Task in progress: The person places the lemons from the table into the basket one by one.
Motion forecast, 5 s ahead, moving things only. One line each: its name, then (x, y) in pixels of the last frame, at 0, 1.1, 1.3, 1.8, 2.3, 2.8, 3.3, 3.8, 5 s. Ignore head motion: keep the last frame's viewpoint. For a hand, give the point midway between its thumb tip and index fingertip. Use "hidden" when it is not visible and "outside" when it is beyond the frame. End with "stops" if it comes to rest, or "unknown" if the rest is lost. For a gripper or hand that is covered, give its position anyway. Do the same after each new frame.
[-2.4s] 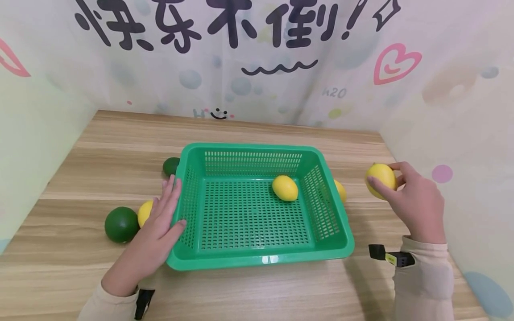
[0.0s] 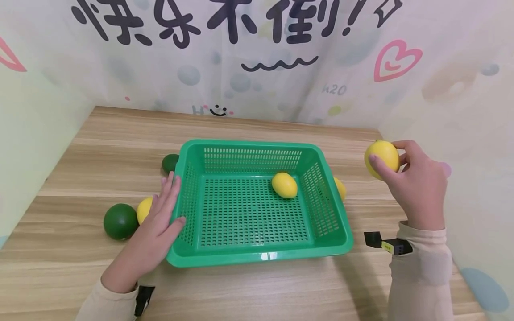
yellow lemon: (381, 160) (372, 154) (369, 154) (365, 152) (356, 152) (348, 154) (345, 153) (334, 152) (319, 158)
right hand: (380, 153) (370, 149) (367, 147) (362, 145) (352, 145) (346, 147) (342, 146) (330, 146) (315, 154)

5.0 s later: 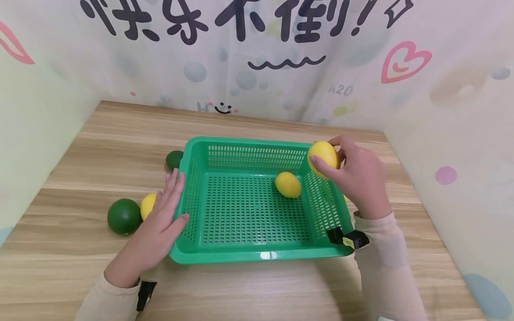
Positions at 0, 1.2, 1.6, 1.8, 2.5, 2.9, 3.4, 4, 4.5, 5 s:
yellow lemon: (324, 159) (308, 162) (303, 163) (301, 164) (291, 169) (287, 173) (282, 178) (277, 186) (275, 192) (274, 198)
right hand: (319, 154) (305, 157) (301, 159) (298, 161) (287, 167) (282, 171) (277, 176) (272, 184) (269, 190) (270, 199)

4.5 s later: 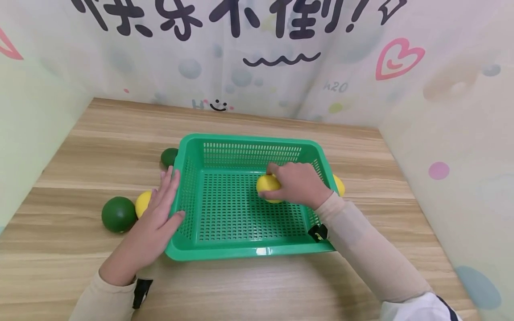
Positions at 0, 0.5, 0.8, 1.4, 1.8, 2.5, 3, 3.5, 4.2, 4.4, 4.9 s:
right hand: (264, 186) (266, 196) (269, 197) (267, 189) (272, 179) (309, 168) (325, 170) (332, 176) (337, 183) stops

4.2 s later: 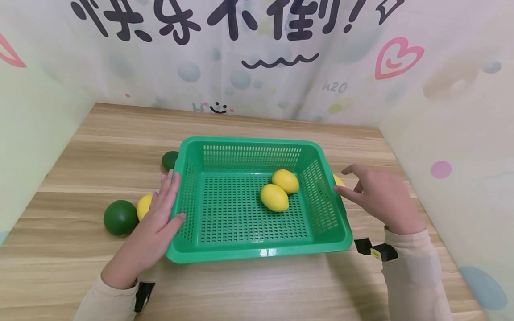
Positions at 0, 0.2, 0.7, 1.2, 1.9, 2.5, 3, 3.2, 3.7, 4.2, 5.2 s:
yellow lemon: (338, 185) (338, 185) (338, 185) (338, 185) (338, 185) (337, 184) (337, 183) (337, 181) (342, 180) (343, 176) (356, 166)
right hand: (338, 184) (338, 185) (339, 182) (339, 183) (336, 180) (331, 181) (331, 181) (332, 180) (338, 178) (342, 174) (355, 161)

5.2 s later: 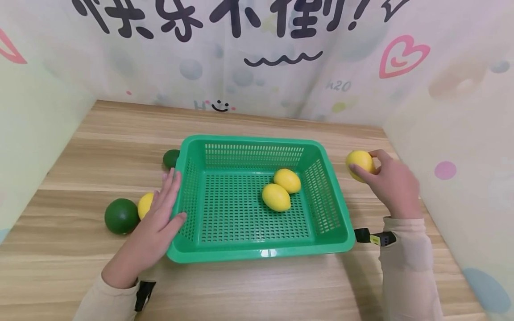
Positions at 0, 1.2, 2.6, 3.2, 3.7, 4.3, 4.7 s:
yellow lemon: (360, 166) (369, 155) (371, 145) (359, 144) (348, 147) (332, 151) (319, 161)
right hand: (359, 161) (368, 151) (369, 140) (357, 140) (345, 143) (330, 149) (316, 159)

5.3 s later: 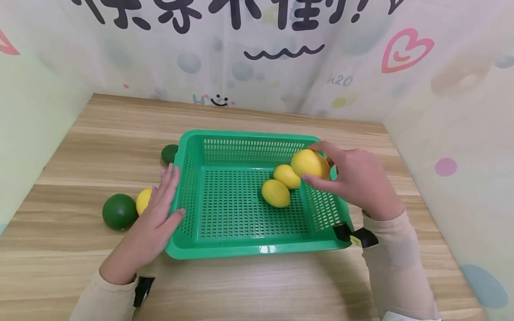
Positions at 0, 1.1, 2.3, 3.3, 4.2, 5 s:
yellow lemon: (310, 167) (300, 180) (289, 191) (298, 213) (300, 220) (302, 217)
right hand: (306, 167) (294, 181) (284, 193) (294, 217) (296, 217) (304, 206)

